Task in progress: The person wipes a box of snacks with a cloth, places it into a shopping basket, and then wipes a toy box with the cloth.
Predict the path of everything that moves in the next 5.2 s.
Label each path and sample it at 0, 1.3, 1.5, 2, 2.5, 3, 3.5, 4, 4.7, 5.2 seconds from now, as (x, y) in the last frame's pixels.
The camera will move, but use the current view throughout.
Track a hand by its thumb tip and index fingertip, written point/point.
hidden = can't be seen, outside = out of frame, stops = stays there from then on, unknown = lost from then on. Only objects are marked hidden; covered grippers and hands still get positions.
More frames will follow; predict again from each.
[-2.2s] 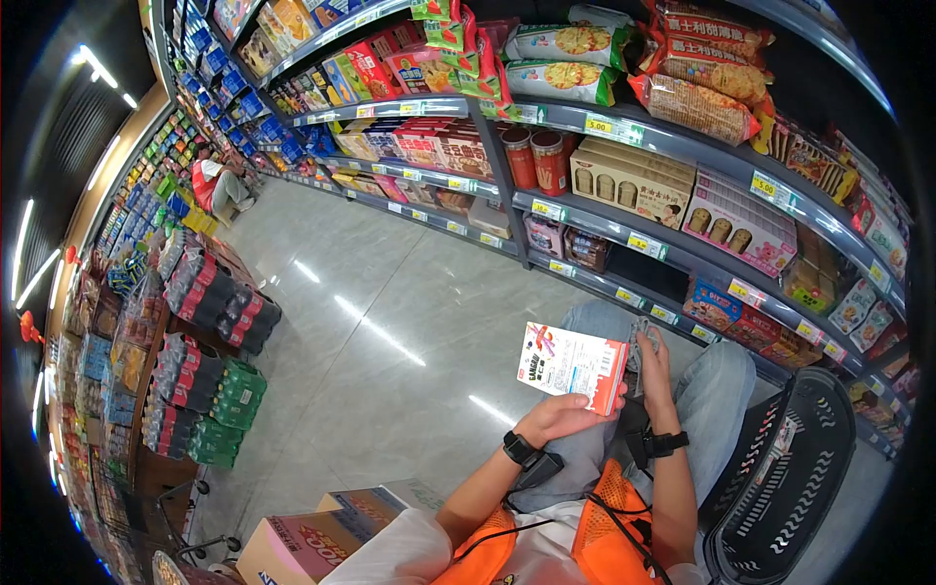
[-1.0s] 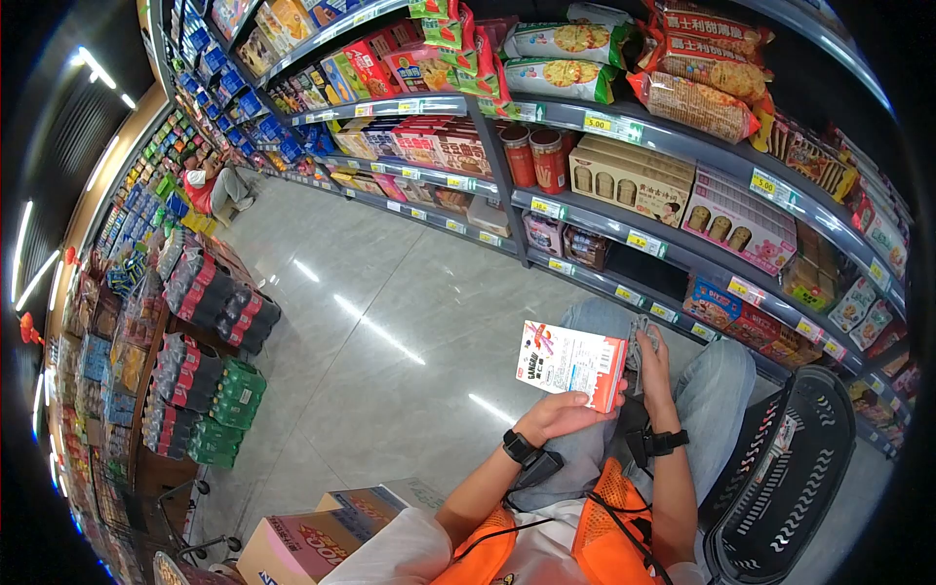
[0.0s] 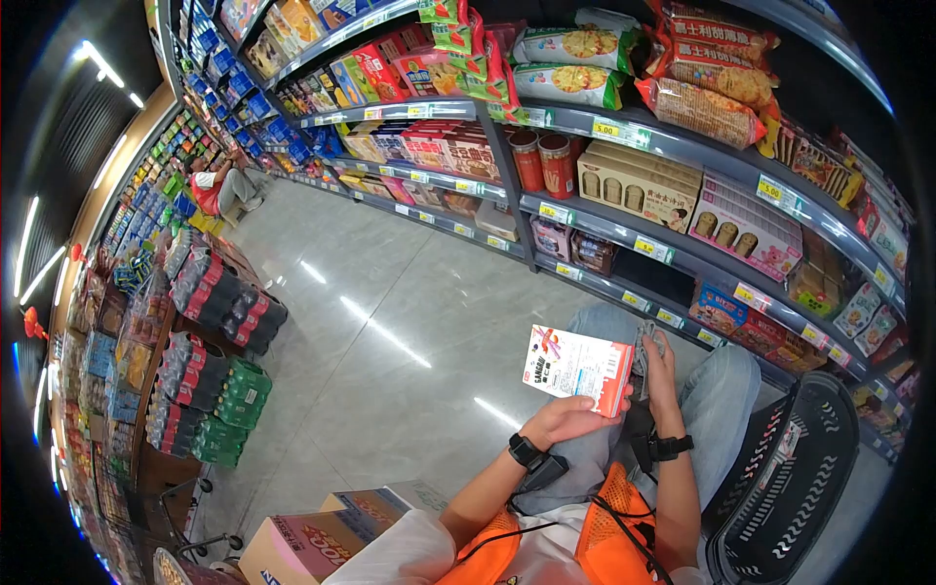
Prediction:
white and orange snack box: (578, 369) (576, 367) (576, 367) (576, 366) (576, 366) (578, 364) (580, 366) (598, 382) (591, 371) (588, 369)
left hand: (589, 404)/(620, 376) (587, 402)/(620, 373) (587, 400)/(619, 373) (587, 400)/(621, 373) (587, 400)/(621, 373) (588, 400)/(624, 372) (592, 399)/(627, 373) (619, 424)/(644, 394) (601, 411)/(637, 382) (596, 408)/(634, 381)

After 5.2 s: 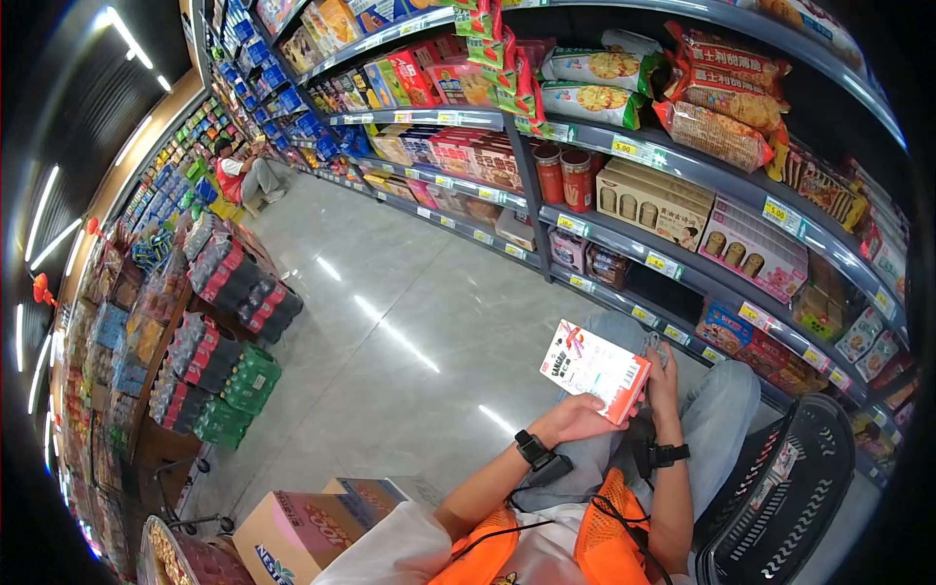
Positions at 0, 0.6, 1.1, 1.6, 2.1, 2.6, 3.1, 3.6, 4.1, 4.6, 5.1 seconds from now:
white and orange snack box: (594, 370) (602, 384) (628, 395) (750, 441) (785, 489) (764, 493) (764, 498) (763, 495) (775, 480) (787, 469) (793, 462)
gray cloth: (654, 348) (653, 353) (670, 381) (775, 445) (793, 529) (747, 522) (763, 516) (736, 525) (766, 507) (774, 484) (778, 488)
left hand: (599, 406)/(637, 385) (611, 421)/(632, 398) (601, 438)/(631, 410) (628, 438)/(648, 444) (620, 447)/(644, 441) (609, 435)/(634, 425) (618, 437)/(641, 425) (621, 444)/(642, 436) (627, 451)/(648, 441) (642, 449)/(661, 442) (651, 453)/(670, 442)
right hand: (651, 350)/(650, 346) (650, 353)/(652, 346) (669, 354)/(661, 344) (757, 441)/(770, 419) (803, 506)/(805, 508) (765, 507)/(754, 516) (774, 502)/(771, 517) (722, 522)/(744, 516) (755, 518)/(769, 505) (766, 494)/(776, 486) (767, 490)/(772, 490)

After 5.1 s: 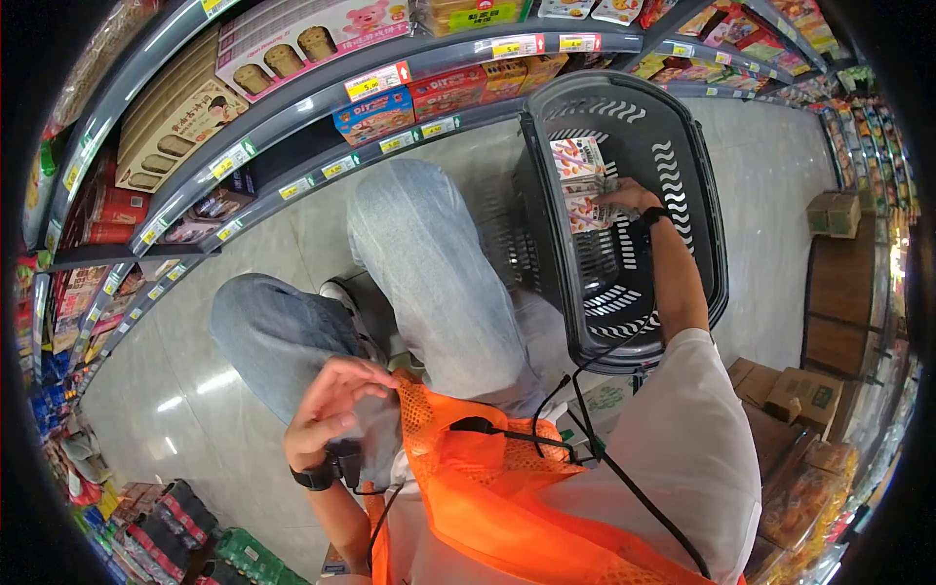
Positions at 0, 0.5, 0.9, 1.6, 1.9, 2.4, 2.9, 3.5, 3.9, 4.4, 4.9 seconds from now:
white and orange snack box: (586, 209) (583, 197) (569, 195) stops
left hand: (354, 423)/(368, 374) (364, 414)/(377, 361) (367, 405)/(387, 360) (372, 401)/(386, 361) stops
right hand: (593, 204)/(600, 191) (583, 209)/(604, 212) (595, 216)/(592, 210) (589, 204)/(574, 205) stops

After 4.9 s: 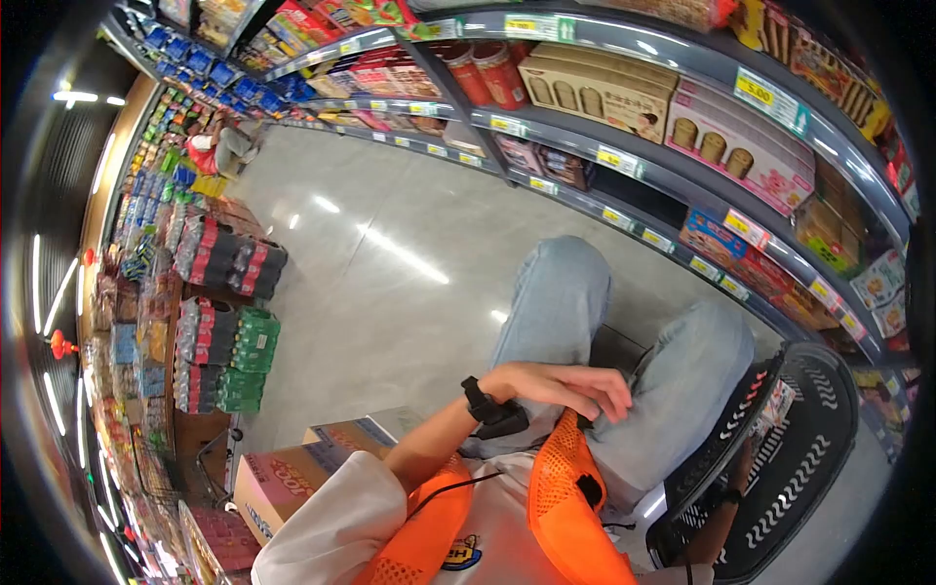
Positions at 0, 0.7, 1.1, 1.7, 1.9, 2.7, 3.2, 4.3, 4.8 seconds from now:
left hand: (597, 419)/(627, 409) (597, 420)/(627, 410) (597, 419)/(627, 409) (595, 421)/(626, 411) (593, 421)/(624, 412) (591, 424)/(621, 415) (527, 475)/(569, 469) (474, 352)/(528, 372) (499, 360)/(551, 380)
right hand: (752, 438)/(743, 430) (748, 435)/(743, 427) (747, 434)/(743, 428) (747, 439)/(742, 430) (745, 443)/(741, 434) (747, 445)/(742, 438) (805, 433)/(830, 416) (715, 269)/(722, 234) (720, 255)/(721, 240)

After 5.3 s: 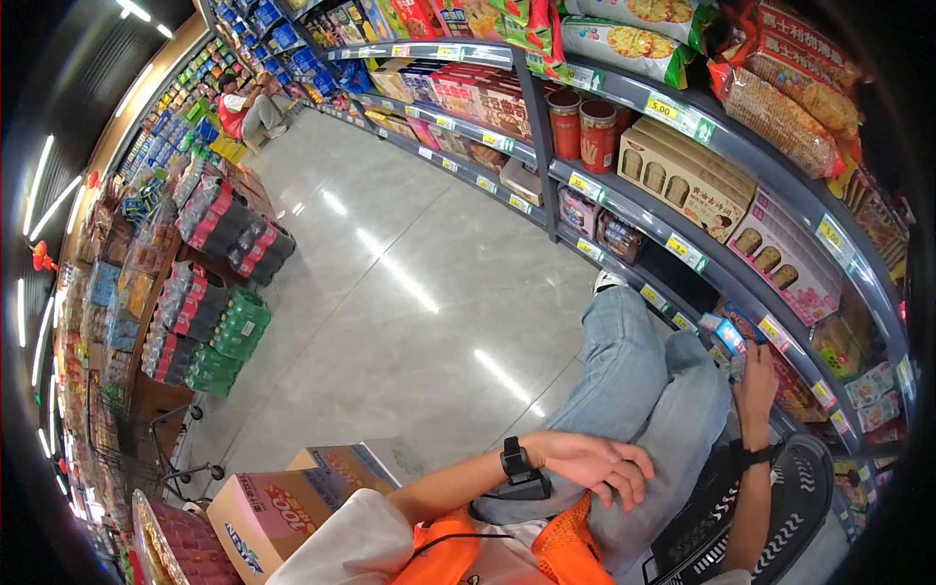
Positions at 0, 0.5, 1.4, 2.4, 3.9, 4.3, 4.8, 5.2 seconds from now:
gray cloth: hidden (764, 464) (595, 460) (564, 460) (601, 449) (584, 476) (633, 476) (634, 480)
blue DIY toy box: (730, 336) (721, 394) (608, 430) (617, 425) (616, 427) (637, 431) (667, 430) (678, 433)
left hand: (620, 459)/(650, 477) (633, 424)/(678, 429) (581, 394)/(648, 410) (564, 384)/(635, 398) (561, 379)/(637, 392) (567, 391)/(638, 409) (605, 421)/(658, 414) (605, 481)/(654, 427)
right hand: (746, 380)/(753, 343) (752, 462)/(790, 411) (582, 454)/(632, 389) (561, 467)/(579, 407) (588, 466)/(626, 403) (583, 483)/(595, 427) (632, 461)/(639, 421) (626, 479)/(639, 425)

